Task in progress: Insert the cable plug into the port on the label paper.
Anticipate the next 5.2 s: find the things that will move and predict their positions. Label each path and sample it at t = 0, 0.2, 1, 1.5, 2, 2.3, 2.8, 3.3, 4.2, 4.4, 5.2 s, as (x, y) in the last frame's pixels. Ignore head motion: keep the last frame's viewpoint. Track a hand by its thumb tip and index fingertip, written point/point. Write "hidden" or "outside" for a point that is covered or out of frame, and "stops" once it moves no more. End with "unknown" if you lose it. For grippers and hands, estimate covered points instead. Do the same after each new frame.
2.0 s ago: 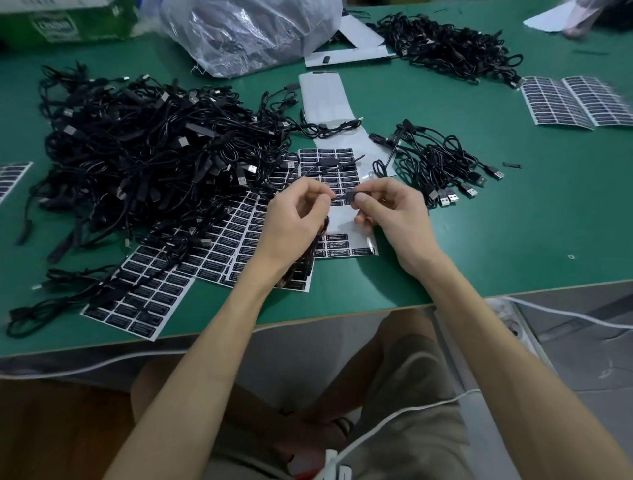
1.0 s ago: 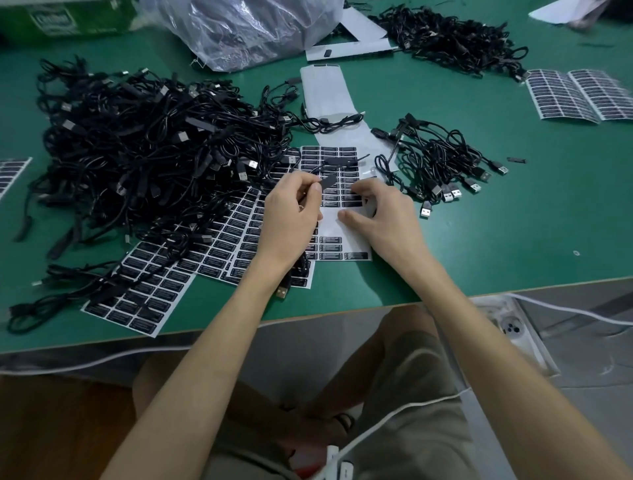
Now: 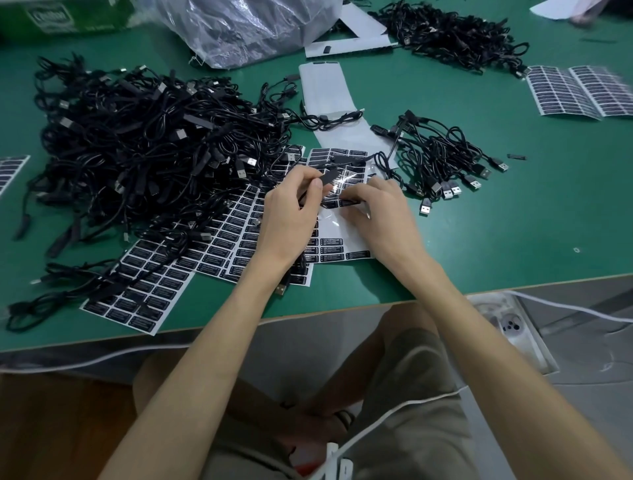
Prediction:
black USB cable: (309, 198) (309, 199) (310, 199) (315, 201) (313, 200) (312, 201) (307, 197) (313, 203) (319, 208) stops
small black label sticker: hidden hidden hidden hidden hidden hidden (341, 198) (351, 189) (340, 200) stops
left hand: (314, 179)/(321, 180) (313, 180)/(320, 180) (319, 183)/(325, 182) (326, 186)/(331, 185) (324, 185)/(331, 183) (322, 185)/(329, 183) (311, 184)/(321, 186) (322, 198)/(333, 186) (330, 210)/(336, 192) (331, 209)/(337, 194) (335, 209)/(340, 194)
right hand: (344, 207)/(342, 195) (347, 208)/(342, 197) (346, 206)/(348, 203) (346, 205)/(349, 200) (348, 208)/(352, 199) (336, 206)/(347, 204) (355, 195)/(355, 201) (361, 193)/(359, 197) (353, 203)/(352, 208) stops

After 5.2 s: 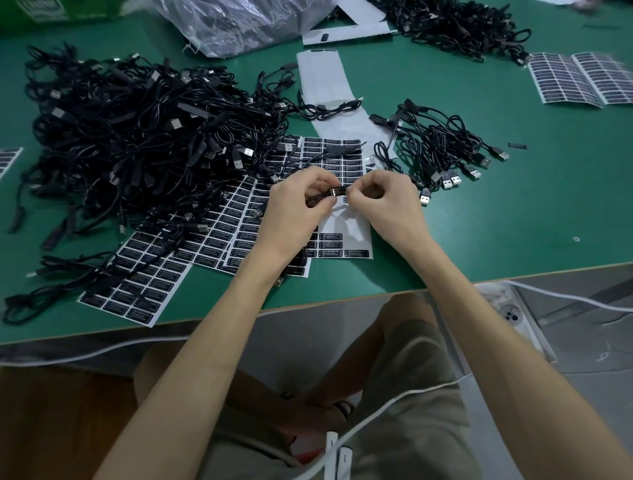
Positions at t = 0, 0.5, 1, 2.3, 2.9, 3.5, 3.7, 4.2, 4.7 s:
black USB cable: (316, 199) (316, 199) (316, 199) (319, 195) (330, 213) (384, 160) (385, 162) (386, 156) (386, 156)
black USB cable: hidden hidden hidden (295, 162) (295, 162) (296, 166) (297, 169) (296, 165) (314, 178)
left hand: (333, 200)/(338, 184) (334, 199)/(336, 185) (334, 198)/(338, 185) (338, 192)/(339, 183) (320, 169)/(324, 182) (290, 176)/(304, 163) (300, 191)/(306, 179) (290, 186)/(301, 161) (291, 183)/(309, 179)
right hand: (352, 193)/(351, 200) (352, 192)/(351, 199) (353, 192)/(351, 198) (355, 178)/(353, 187) (355, 169)/(349, 180) (391, 180)/(386, 158) (390, 178)/(384, 155) (366, 188)/(361, 181) (362, 180)/(351, 175)

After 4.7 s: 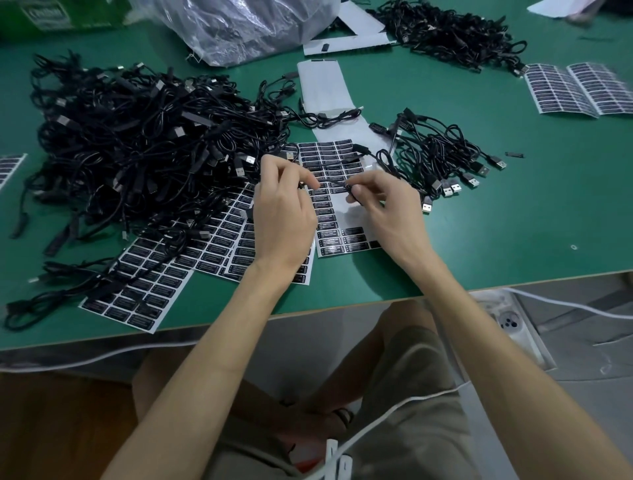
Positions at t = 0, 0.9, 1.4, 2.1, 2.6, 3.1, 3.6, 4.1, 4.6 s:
black USB cable: (315, 186) (318, 193) (315, 186) (318, 198) (309, 186) (315, 194) (314, 191) (320, 191) (319, 198)
partly used sheet of black labels: (338, 199) (338, 199) (334, 203) (335, 214) (333, 204) stops
small black label sticker: hidden hidden hidden hidden hidden hidden (351, 179) (348, 180) (339, 197)
left hand: (292, 191)/(310, 187) (315, 186)/(311, 189) (311, 180)/(310, 191) (337, 197)/(334, 190) (313, 188)/(319, 187) (321, 198)/(328, 195) (333, 195)/(326, 187) (316, 195)/(326, 184) (322, 200)/(331, 190)
right hand: (362, 187)/(352, 183) (340, 210)/(349, 175) (336, 206)/(349, 186) (336, 210)/(342, 185) (337, 210)/(349, 182) (349, 199)/(347, 189) (361, 182)/(359, 193) (357, 182)/(354, 193) (346, 198)/(349, 207)

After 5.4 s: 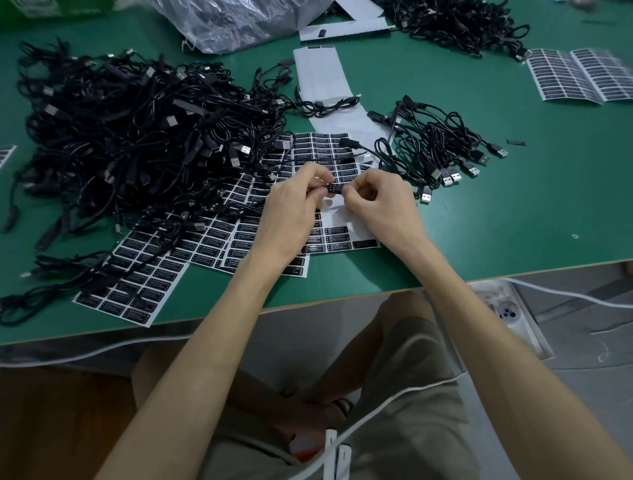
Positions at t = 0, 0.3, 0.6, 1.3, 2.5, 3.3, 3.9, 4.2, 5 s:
black USB cable: (318, 188) (318, 188) (319, 188) (323, 191) (315, 192) (311, 187) (368, 168) (401, 156) (407, 161)
left hand: (319, 191)/(329, 182) (321, 190)/(333, 182) (322, 190)/(333, 182) (327, 191)/(342, 183) (331, 185)/(332, 183) (307, 158)/(307, 166) (281, 167)/(286, 152) (272, 192)/(269, 159) (282, 180)/(271, 164)
right hand: (347, 189)/(349, 199) (347, 188)/(350, 200) (349, 188)/(351, 199) (346, 188)/(351, 198) (343, 183)/(343, 197) (361, 159)/(347, 193) (373, 170)/(374, 163) (396, 158)/(410, 144) (354, 180)/(346, 175)

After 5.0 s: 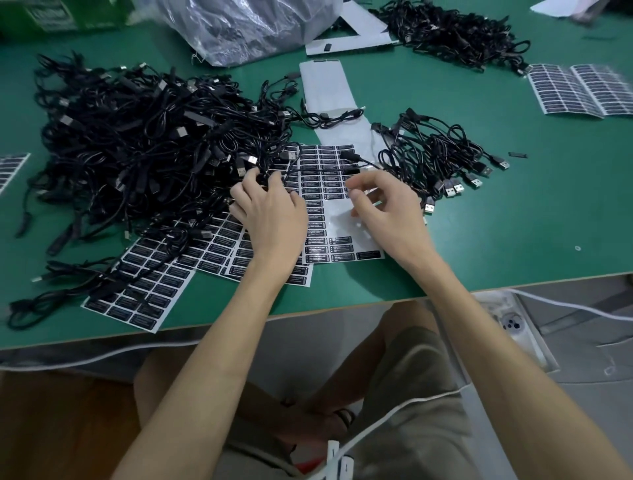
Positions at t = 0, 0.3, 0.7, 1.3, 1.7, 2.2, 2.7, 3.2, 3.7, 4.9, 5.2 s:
black USB cable: hidden hidden hidden hidden hidden (262, 187) (301, 185) (341, 181) (337, 191) (305, 237) (297, 247)
left hand: (287, 190)/(277, 174) (289, 184)/(274, 175) (274, 180)/(267, 172) (257, 201)/(254, 179) (255, 206)/(250, 187) (272, 184)/(262, 191) (307, 191)/(303, 188) (340, 191)/(337, 210) (284, 159)/(305, 187) (339, 198)/(340, 204) (322, 187)/(320, 198)
right hand: (358, 191)/(350, 185) (355, 197)/(344, 195) (356, 199)/(344, 199) (352, 202)/(341, 204) (352, 203)/(341, 203) (351, 204)/(341, 204) (345, 194)/(340, 205) (351, 186)/(347, 199) (351, 198)/(343, 208) (347, 206)/(348, 193) (361, 190)/(361, 176)

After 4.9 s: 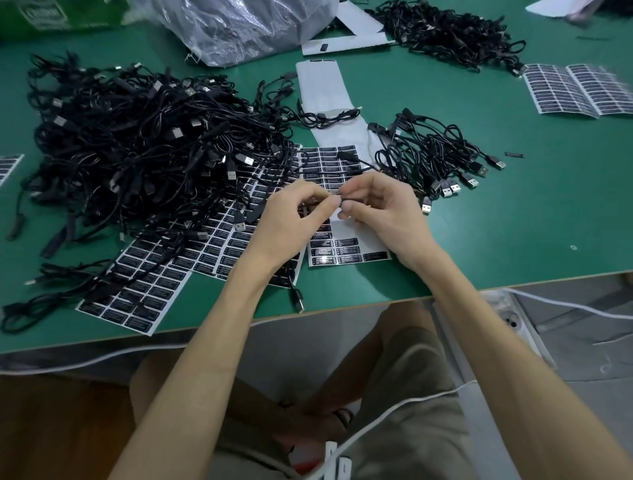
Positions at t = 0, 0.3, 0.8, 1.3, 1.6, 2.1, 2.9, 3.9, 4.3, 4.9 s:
black USB cable: (302, 238) (294, 248) (293, 254) (290, 261) (290, 261) (290, 261) (290, 263) (289, 268) stops
partly used sheet of black labels: (341, 212) (341, 212) (340, 222) (338, 229) (338, 223) (342, 231) stops
small black label sticker: hidden hidden hidden hidden hidden (335, 211) (345, 192) (343, 193) (334, 195) (331, 202)
left hand: (336, 198)/(336, 204) (319, 187)/(316, 199) (299, 173)/(301, 189) (297, 172)/(300, 189) (297, 172)/(300, 189) (303, 176)/(302, 195) (304, 177)/(302, 198) (332, 198)/(331, 198) (319, 186)/(322, 194) (318, 188)/(327, 201)
right hand: (343, 207)/(344, 193) (358, 191)/(357, 176) (332, 208)/(343, 181) (316, 223)/(336, 200) (323, 219)/(340, 211) (340, 207)/(340, 212) (353, 191)/(349, 194) (353, 185)/(347, 197) (348, 196)/(342, 193) (338, 207)/(337, 201)

